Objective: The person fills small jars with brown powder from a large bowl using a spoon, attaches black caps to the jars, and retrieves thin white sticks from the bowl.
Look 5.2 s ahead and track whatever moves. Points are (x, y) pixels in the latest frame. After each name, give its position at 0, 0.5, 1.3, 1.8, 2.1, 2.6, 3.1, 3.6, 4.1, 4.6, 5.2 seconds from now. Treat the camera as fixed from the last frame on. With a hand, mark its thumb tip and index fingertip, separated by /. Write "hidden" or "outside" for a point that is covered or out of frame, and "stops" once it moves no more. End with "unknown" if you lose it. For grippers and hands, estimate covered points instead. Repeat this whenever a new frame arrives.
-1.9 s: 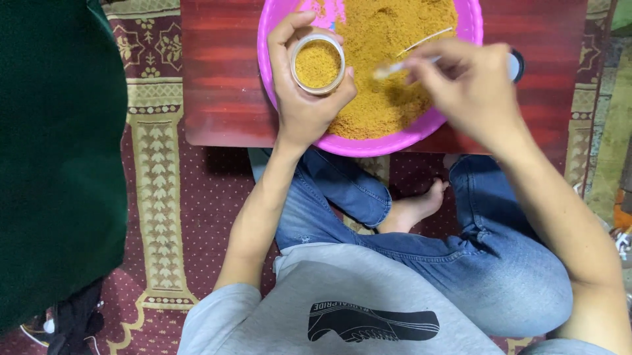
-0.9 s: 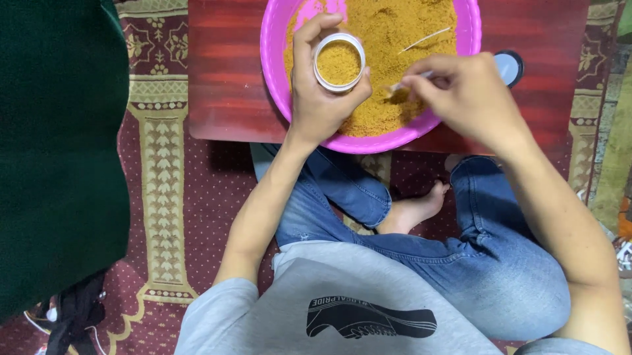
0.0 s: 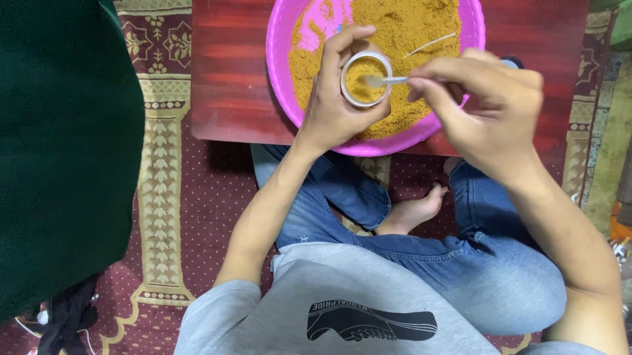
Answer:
small clear jar of brown powder: (365, 80) (371, 73) (366, 74) (371, 76) (371, 76) (373, 82) (371, 81) (373, 73) (372, 68) (383, 57) (382, 72)
small white plastic spoon: (394, 81) (397, 71) (384, 71) (381, 70) (376, 71) (371, 81) (371, 85) (384, 68) (383, 62) (407, 45) (405, 64)
left hand: (387, 99)/(365, 28) (391, 96)/(367, 26) (401, 102)/(355, 25) (402, 101)/(358, 28) (399, 101)/(359, 30) (395, 112)/(362, 33) (402, 109)/(357, 27) (400, 100)/(357, 28) (399, 95)/(365, 25) (411, 85)/(377, 11) (412, 97)/(378, 21)
right hand: (416, 80)/(414, 73) (419, 78)/(417, 63) (397, 84)/(399, 80) (397, 81)/(397, 83) (393, 84)/(391, 81) (390, 93)/(383, 88) (384, 99)/(385, 93) (398, 83)/(397, 79) (400, 72)/(392, 71) (426, 55)/(414, 52) (422, 73)/(413, 73)

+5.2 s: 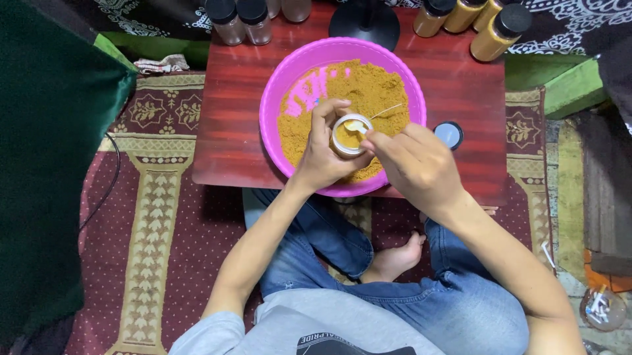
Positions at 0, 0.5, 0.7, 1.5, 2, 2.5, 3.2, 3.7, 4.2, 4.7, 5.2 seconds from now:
small white plastic spoon: (361, 129) (352, 132) (356, 128) (356, 129) (352, 135) (354, 132) (359, 129) (356, 132) stops
left hand: (376, 154)/(346, 103) (367, 151)/(336, 104) (363, 147)/(331, 99) (366, 148)/(329, 99) (368, 153)/(328, 100) (364, 156)/(330, 102) (371, 152)/(330, 103) (365, 150)/(329, 104) (370, 153)/(332, 102) (368, 152)/(330, 101) (363, 157)/(330, 105)
right hand: (374, 135)/(367, 135) (366, 136)/(359, 136) (368, 139)/(367, 137) (365, 140)/(364, 138) (362, 147)/(358, 140) (367, 143)/(363, 139) (372, 138)/(366, 134) (365, 141)/(363, 139) stops

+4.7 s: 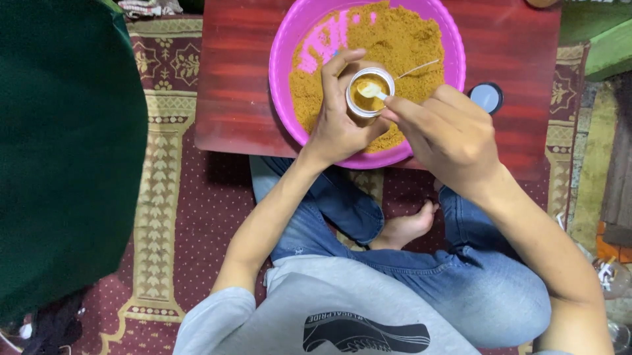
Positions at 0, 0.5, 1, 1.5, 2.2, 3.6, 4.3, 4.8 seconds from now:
small clear jar of brown powder: (370, 94) (372, 98) (375, 97) (364, 100) (371, 95) (368, 98) (370, 101) (369, 107)
left hand: (398, 116)/(358, 49) (390, 121)/(357, 55) (394, 119)/(359, 55) (396, 114)/(353, 53) (391, 117)/(352, 52) (399, 116)/(360, 54) (395, 120)/(368, 60) (390, 126)/(364, 77)

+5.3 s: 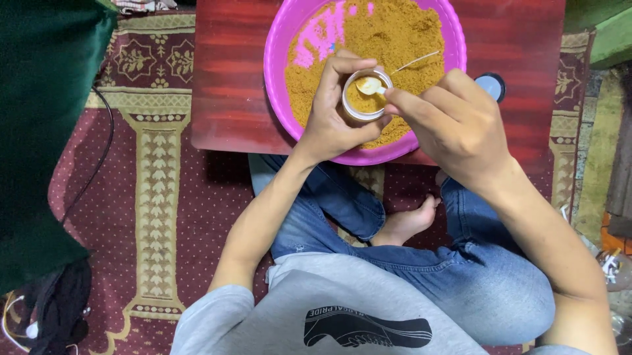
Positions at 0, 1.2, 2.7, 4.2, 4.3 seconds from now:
small white plastic spoon: (378, 89) (373, 92) (375, 89) (376, 99) (367, 106)
left hand: (388, 120)/(371, 65) (388, 129)/(367, 72) (392, 127)/(390, 63) (386, 130)/(377, 57) (393, 133)/(379, 58)
right hand: (395, 100)/(389, 92) (390, 102)/(384, 94) (390, 99)/(384, 91) (394, 108)/(389, 103) (385, 113)/(382, 110)

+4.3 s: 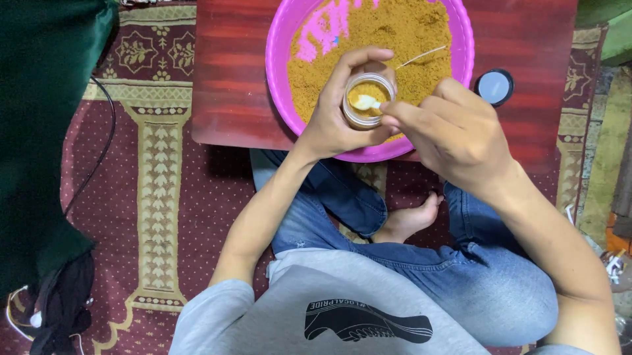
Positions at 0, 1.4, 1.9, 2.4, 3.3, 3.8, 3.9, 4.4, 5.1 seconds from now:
small clear jar of brown powder: (368, 101) (369, 100) (372, 94) (371, 88) (375, 80) (374, 88) (374, 90) (374, 94) (370, 96)
small white plastic spoon: (373, 104) (378, 96) (385, 91) (390, 85) (398, 71) (389, 81) (385, 84) stops
left hand: (399, 131)/(386, 53) (397, 128)/(384, 58) (399, 126)/(383, 52) (399, 116)/(390, 58) (401, 111)/(380, 38) (399, 112)/(393, 61) (401, 116)/(395, 62) (397, 124)/(396, 62) (397, 123)/(379, 69)
right hand: (391, 111)/(388, 108) (401, 105)/(392, 101) (405, 104)/(395, 97) (403, 98)/(401, 91) (416, 83)/(408, 77) (408, 92)/(398, 85) (403, 96)/(397, 91) (403, 102)/(392, 94) (406, 98)/(397, 93)

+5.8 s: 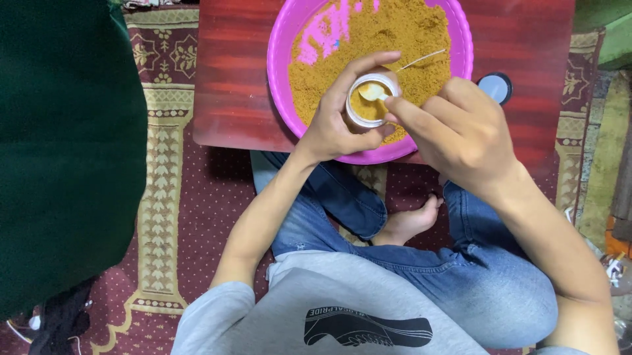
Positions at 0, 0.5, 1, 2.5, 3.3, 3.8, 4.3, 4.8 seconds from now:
small white plastic spoon: (380, 96) (375, 97) (379, 96) (383, 101) (371, 110) (375, 107) (371, 108) (369, 110)
left hand: (388, 133)/(391, 58) (392, 130)/(373, 75) (393, 133)/(393, 71) (397, 139)/(400, 73) (396, 143)/(390, 64) (396, 136)/(397, 86) (389, 142)/(396, 69) (388, 132)/(368, 60)
right hand: (397, 107)/(389, 99) (390, 111)/(383, 103) (395, 108)/(387, 102) (400, 110)/(395, 105) (385, 120)/(382, 111) stops

